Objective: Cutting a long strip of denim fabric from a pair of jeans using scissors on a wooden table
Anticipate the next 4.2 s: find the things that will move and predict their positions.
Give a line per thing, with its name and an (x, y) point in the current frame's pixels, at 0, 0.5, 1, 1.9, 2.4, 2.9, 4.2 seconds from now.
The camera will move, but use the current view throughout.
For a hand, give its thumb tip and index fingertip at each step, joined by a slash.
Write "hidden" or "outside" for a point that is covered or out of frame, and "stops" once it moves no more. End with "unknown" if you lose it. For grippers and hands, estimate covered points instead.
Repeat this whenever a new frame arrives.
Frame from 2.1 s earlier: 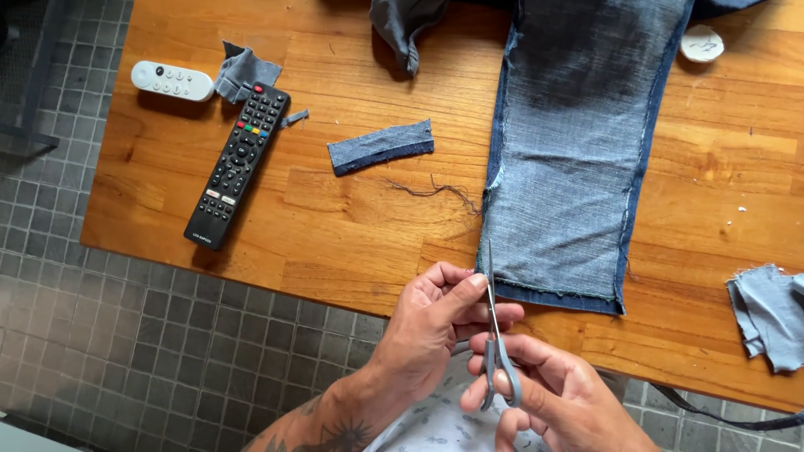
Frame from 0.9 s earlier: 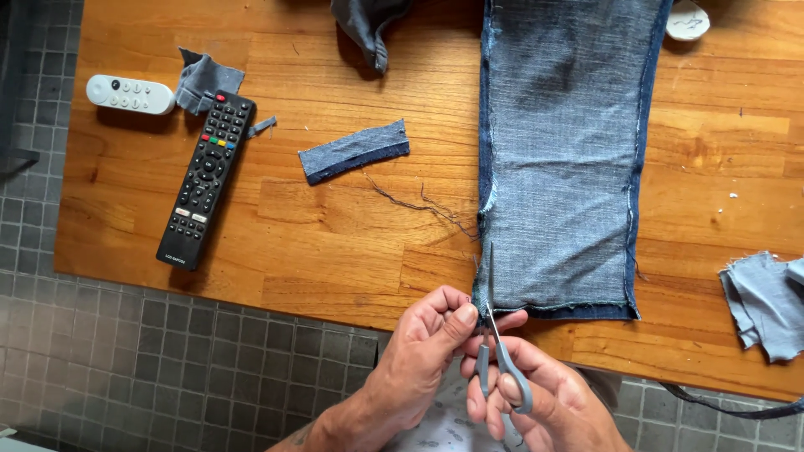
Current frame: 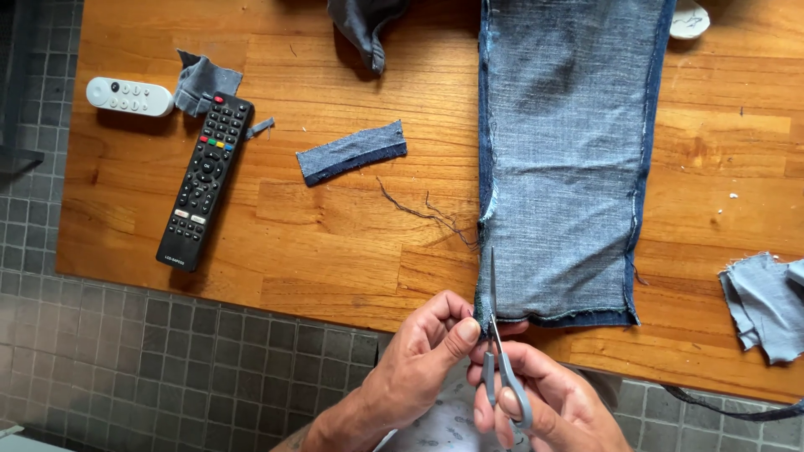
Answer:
grey-handled scissors: (494, 336) (500, 339) (493, 339) (495, 351) (498, 346) (501, 346) (544, 331)
left hand: (476, 325)/(471, 333) (477, 334)/(474, 338) (475, 336)/(472, 341) (478, 345)/(475, 350) (476, 346)/(476, 350) (474, 349)/(475, 352) (478, 337)/(470, 317)
right hand: (507, 396)/(474, 373) (517, 404)/(477, 372) (500, 405)/(473, 373) (507, 416)/(472, 383) (512, 413)/(476, 381) (516, 411)/(480, 374) (541, 388)/(533, 328)

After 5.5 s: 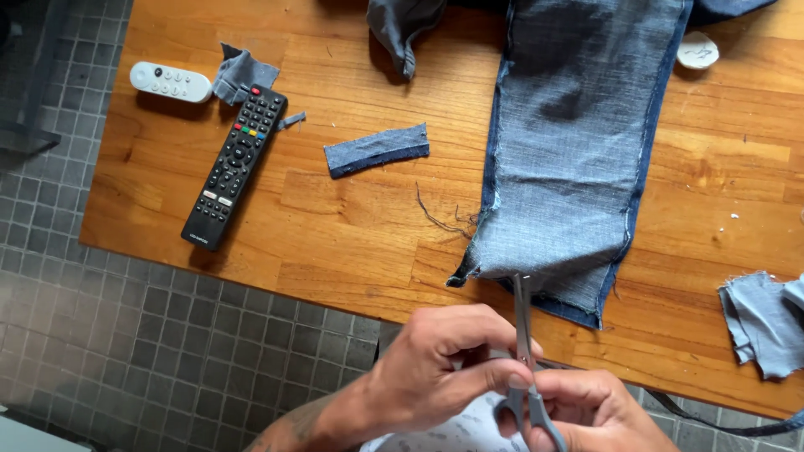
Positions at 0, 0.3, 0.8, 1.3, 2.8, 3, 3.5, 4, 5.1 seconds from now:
grey-handled scissors: (525, 364) (528, 359) (514, 367) (512, 363) (513, 338) (513, 335) (516, 336) (512, 332) (504, 313)
inside-out blue jeans leg: (572, 157) (570, 150) (573, 158) (573, 163) (581, 173) (581, 173) (576, 176) (570, 178) (564, 173)
left hand: (525, 365)/(526, 351) (471, 257)/(464, 230) (483, 275)/(471, 279) (494, 297)/(481, 297) (503, 322)/(486, 322) (502, 326)/(496, 327) (500, 332)/(483, 346) (495, 342)/(480, 356) (489, 353)/(479, 366)
right hand: (525, 436)/(497, 405) (534, 423)/(511, 376) (531, 441)/(499, 410) (525, 426)/(499, 395) (519, 389)/(492, 359) (524, 386)/(493, 356) (525, 391)/(489, 361) (532, 385)/(492, 355) (520, 358)/(483, 334)

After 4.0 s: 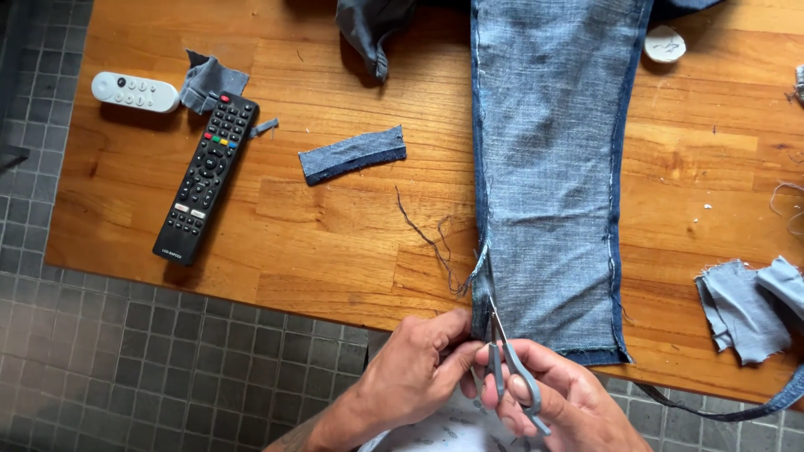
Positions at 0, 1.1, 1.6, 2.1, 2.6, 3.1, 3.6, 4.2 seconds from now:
grey-handled scissors: (499, 334) (490, 316) (489, 305) (480, 303) (476, 299) (467, 295) stops
inside-out blue jeans leg: (549, 178) (543, 174) (540, 175) (536, 175) (535, 169) (530, 167) stops
left hand: (482, 345)/(467, 360) (476, 357)/(466, 371) (472, 358)/(466, 372) (448, 282)/(438, 287) (453, 241)/(451, 254) (444, 244)/(444, 262) (447, 244)/(446, 261) (456, 250)/(448, 257)
right hand: (520, 387)/(480, 358) (507, 360)/(471, 337) (506, 346)/(467, 321) (494, 342)/(466, 322) (487, 340)/(459, 321) (477, 330)/(451, 316) (476, 339)/(451, 320) (481, 342)/(455, 320)

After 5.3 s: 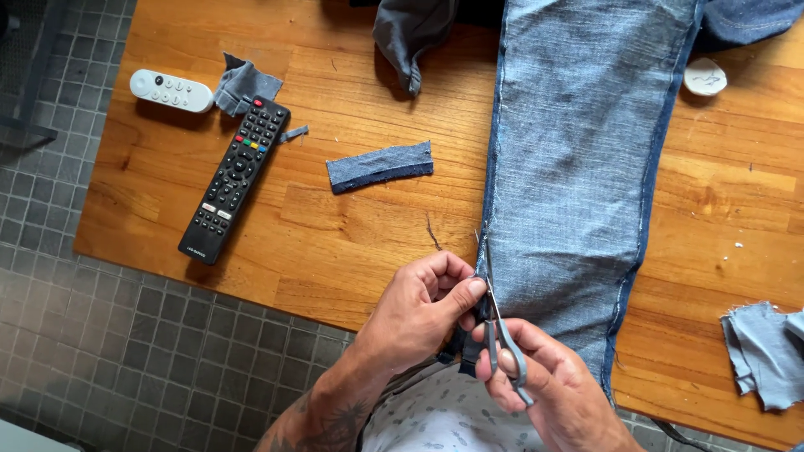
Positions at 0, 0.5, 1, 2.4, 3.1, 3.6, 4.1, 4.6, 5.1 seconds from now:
grey-handled scissors: (494, 314) (488, 315) (485, 316) (483, 298) (496, 290) (449, 284) (389, 277) (307, 267) (304, 299)
inside-out blue jeans leg: (572, 188) (562, 187) (558, 184) (557, 126) (543, 108) (499, 107) (527, 81) (382, 71) (309, 127)
left hand: (483, 284)/(476, 290) (479, 280)/(470, 292) (470, 243)/(465, 255) (460, 241)/(456, 253) (458, 246)/(455, 256) (443, 241)/(442, 248) (446, 237)/(444, 245) (268, 234)/(279, 238) (180, 243)/(201, 241)
right hand: (502, 354)/(474, 333) (495, 363)/(474, 338) (491, 363)/(469, 336) (487, 349)/(466, 325) (502, 342)/(480, 313) unknown

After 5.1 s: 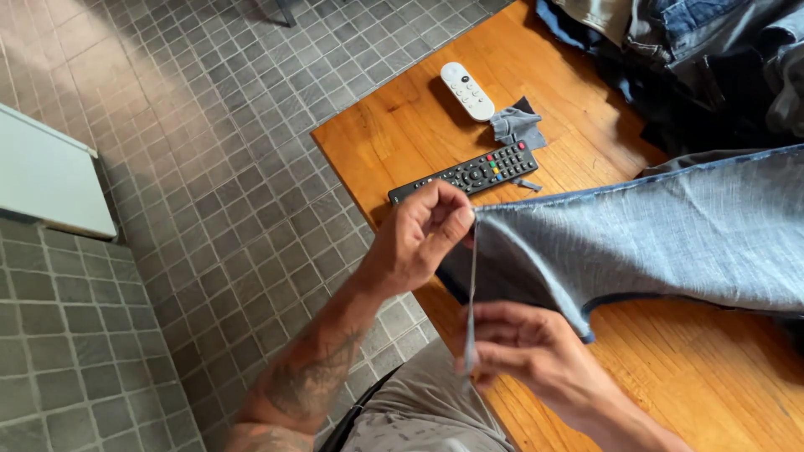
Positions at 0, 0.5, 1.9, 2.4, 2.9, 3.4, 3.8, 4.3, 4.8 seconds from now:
grey-handled scissors: (471, 308) (602, 173) hidden outside outside outside outside outside outside
inside-out blue jeans leg: (666, 239) (619, 253) outside outside outside outside outside (779, 400) (779, 400)
left hand: (470, 217)/(468, 222) (469, 168)/(466, 174) outside (731, 421)/(718, 424) (667, 423)/(651, 428) (652, 422)/(642, 438) (636, 431)/(612, 449) (590, 434)/outside (593, 440)/outside
right hand: (471, 350)/(458, 322) (598, 185)/(573, 124) outside outside/(784, 413) outside outside outside outside outside

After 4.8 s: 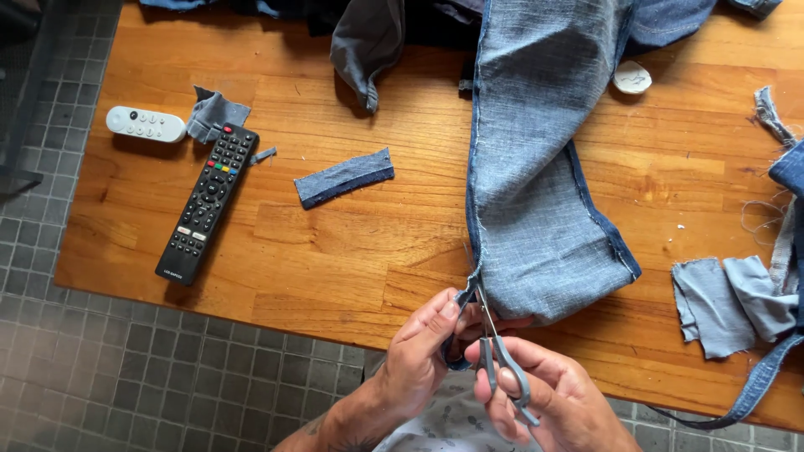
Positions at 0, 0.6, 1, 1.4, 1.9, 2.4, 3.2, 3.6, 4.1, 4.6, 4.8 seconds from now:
grey-handled scissors: (490, 331) (495, 321) (491, 320) (486, 323) (479, 319) (477, 318) (472, 319) (473, 325) (474, 334) (462, 313) (460, 312)
inside-out blue jeans leg: (530, 148) (536, 145) (536, 142) (535, 141) (530, 149) (525, 151) (520, 152) (521, 154) (523, 151) (515, 155) (513, 154)
left hand: (454, 303)/(456, 331) (461, 314)/(464, 336) (460, 313)/(459, 340) (456, 311)/(470, 318) (462, 274)/(459, 280) (457, 273)/(455, 286) (456, 281)/(449, 296) (456, 282)/(448, 297) (450, 254)/(450, 265) (438, 265)/(438, 283) (437, 266)/(438, 283)
right hand: (505, 378)/(469, 353) (519, 362)/(469, 342) (510, 364)/(470, 340) (500, 367)/(470, 342) (493, 367)/(465, 339) (495, 364)/(463, 339) (488, 369)/(458, 341) (481, 377)/(460, 349) (480, 386)/(459, 363) (474, 358)/(447, 340) (470, 356)/(445, 339)

